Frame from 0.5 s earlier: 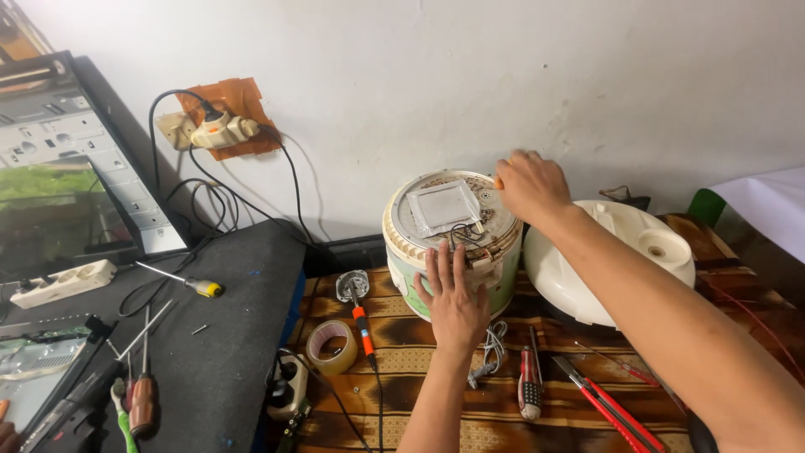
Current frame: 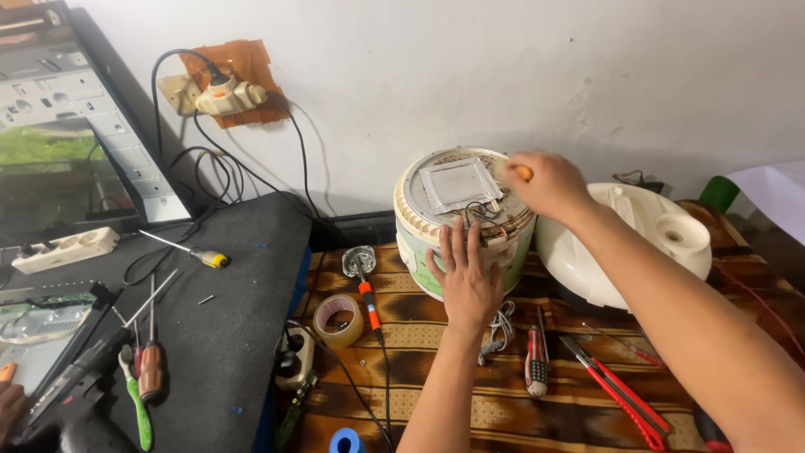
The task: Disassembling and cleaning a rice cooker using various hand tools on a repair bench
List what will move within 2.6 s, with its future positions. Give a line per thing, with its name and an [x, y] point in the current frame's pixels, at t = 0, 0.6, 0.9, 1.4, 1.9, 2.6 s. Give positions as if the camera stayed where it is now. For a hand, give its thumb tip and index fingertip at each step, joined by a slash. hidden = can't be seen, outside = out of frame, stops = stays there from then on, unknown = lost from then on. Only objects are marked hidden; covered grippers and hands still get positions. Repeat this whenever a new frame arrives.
orange-handled paintbrush: [518, 172] [568, 264] [576, 250] [574, 233] [588, 266] [566, 331]
left hand: [497, 271]/[475, 224] [487, 246]/[497, 235] [476, 240]/[444, 215] [481, 246]/[445, 218] [485, 263]/[446, 219] [461, 348]/[441, 324]
right hand: [509, 175]/[504, 170] [567, 274]/[563, 267] [573, 259]/[566, 250] [568, 234]/[566, 229] [588, 265]/[582, 266] [627, 298]/[609, 298]

